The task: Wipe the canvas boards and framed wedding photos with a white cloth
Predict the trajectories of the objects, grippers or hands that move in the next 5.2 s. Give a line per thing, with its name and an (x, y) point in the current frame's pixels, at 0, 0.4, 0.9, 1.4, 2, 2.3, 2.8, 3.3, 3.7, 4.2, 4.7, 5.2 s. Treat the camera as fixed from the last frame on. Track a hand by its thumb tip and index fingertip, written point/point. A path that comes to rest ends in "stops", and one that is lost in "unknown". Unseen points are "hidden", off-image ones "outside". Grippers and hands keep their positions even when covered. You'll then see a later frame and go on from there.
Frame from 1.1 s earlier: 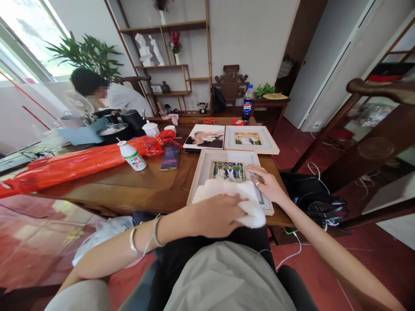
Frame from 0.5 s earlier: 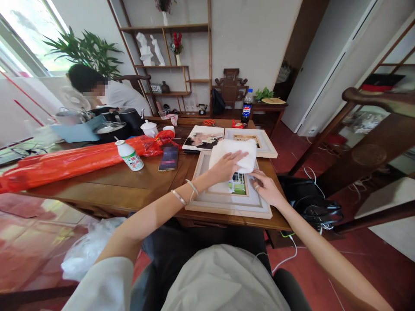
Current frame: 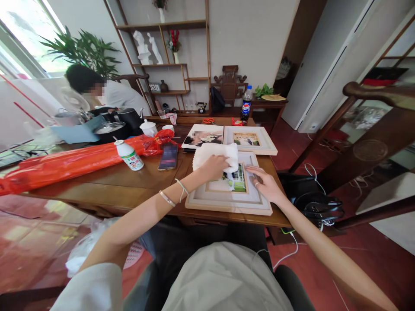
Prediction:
white cloth: (216, 158) (241, 196) (218, 166) (225, 175) (214, 163) (210, 156) (213, 185) (207, 158) (205, 198) (203, 153) (217, 201) (212, 157)
left hand: (221, 169)/(226, 169) (256, 221)/(254, 214) (227, 177)/(232, 174) (233, 188)/(238, 186) (219, 173)/(226, 173) (213, 167)/(221, 167) (224, 201)/(226, 198) (218, 169)/(220, 166) (221, 216)/(220, 211) (216, 164)/(216, 160) (233, 223)/(232, 216) (224, 170)/(224, 167)

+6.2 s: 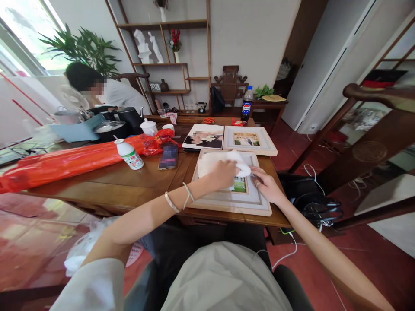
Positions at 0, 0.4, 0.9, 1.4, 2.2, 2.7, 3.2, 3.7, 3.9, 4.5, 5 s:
white cloth: (222, 165) (240, 156) (204, 153) (202, 185) (201, 152) (209, 166) (207, 162) (207, 175) (204, 197) (205, 151) (222, 199)
left hand: (232, 175)/(235, 173) (244, 165)/(246, 167) (208, 163)/(213, 162) (219, 194)/(215, 191) (210, 164)/(211, 163) (222, 178)/(220, 176) (218, 173)/(219, 171) (220, 188)/(218, 186) (223, 215)/(218, 212) (219, 160)/(217, 159) (234, 219)/(234, 213)

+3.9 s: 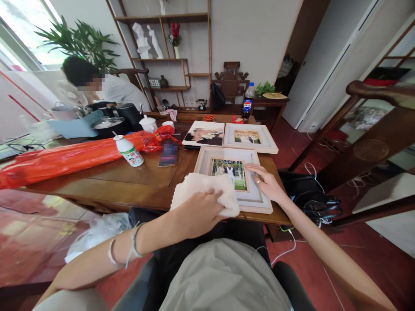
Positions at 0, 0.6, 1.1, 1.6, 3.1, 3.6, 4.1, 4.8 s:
white cloth: (205, 194) (206, 148) (222, 197) (215, 151) (232, 191) (238, 140) (220, 153) (214, 154)
left hand: (224, 212)/(218, 209) (219, 158)/(217, 156) (235, 216)/(235, 211) (228, 163)/(226, 161) (249, 209)/(248, 205) (246, 158)/(248, 160) (221, 162)/(228, 164) unknown

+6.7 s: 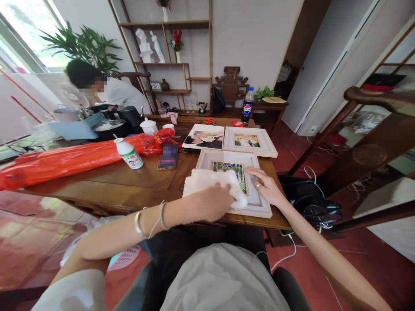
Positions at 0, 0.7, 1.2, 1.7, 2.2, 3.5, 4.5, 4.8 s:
white cloth: (214, 188) (223, 158) (240, 201) (223, 153) (236, 157) (208, 164) (218, 178) (211, 201)
left hand: (222, 203)/(227, 207) (232, 169)/(236, 168) (257, 223)/(255, 216) (230, 160)/(234, 158) (234, 167)/(241, 168) (215, 175)/(222, 172) (225, 194)/(231, 191) (214, 218)/(219, 221)

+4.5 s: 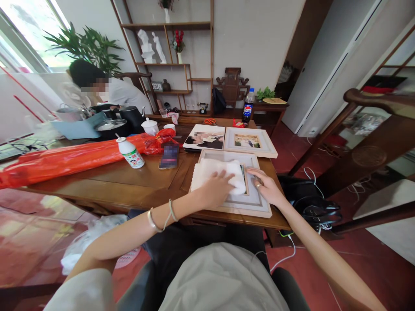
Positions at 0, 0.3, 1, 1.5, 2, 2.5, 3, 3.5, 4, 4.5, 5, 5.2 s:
white cloth: (218, 178) (212, 201) (191, 166) (193, 174) (194, 176) stops
framed garden wedding photo: (230, 180) (230, 180) (229, 177) (259, 171) (255, 146) (252, 130) (250, 132) (250, 135) stops
left hand: (225, 194)/(232, 191) (214, 217)/(219, 220) (188, 181)/(198, 177) (189, 187)/(199, 188) (193, 191)/(201, 193) (225, 149)/(230, 141) (223, 149)/(229, 146) (225, 152)/(228, 148) stops
right hand: (255, 182)/(245, 172) (254, 181)/(247, 169) (253, 185)/(255, 169) (293, 187)/(297, 170) unknown

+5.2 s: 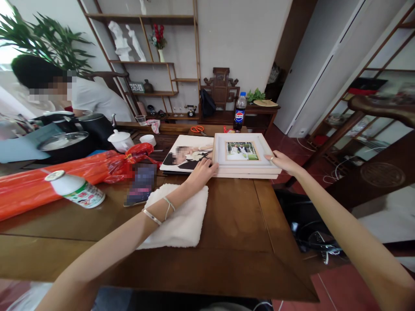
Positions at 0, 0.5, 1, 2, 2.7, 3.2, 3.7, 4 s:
white cloth: (175, 215) (175, 215) (175, 215) (175, 215) (179, 211) (163, 213) (166, 210) (166, 208)
white wedding portrait canvas board: (189, 153) (190, 154) (189, 154) (201, 177) hidden hidden (254, 233) (252, 231)
left hand: (215, 172)/(217, 167) (183, 160)/(172, 160) (177, 159)/(171, 161) (151, 159)/(154, 157) (187, 218)/(189, 206) (154, 229)/(162, 230) (154, 247)/(160, 245) (166, 233)/(184, 220)
right hand: (264, 157)/(266, 157) (276, 164)/(277, 154) (250, 203)/(242, 195) (268, 158)/(235, 162) unknown

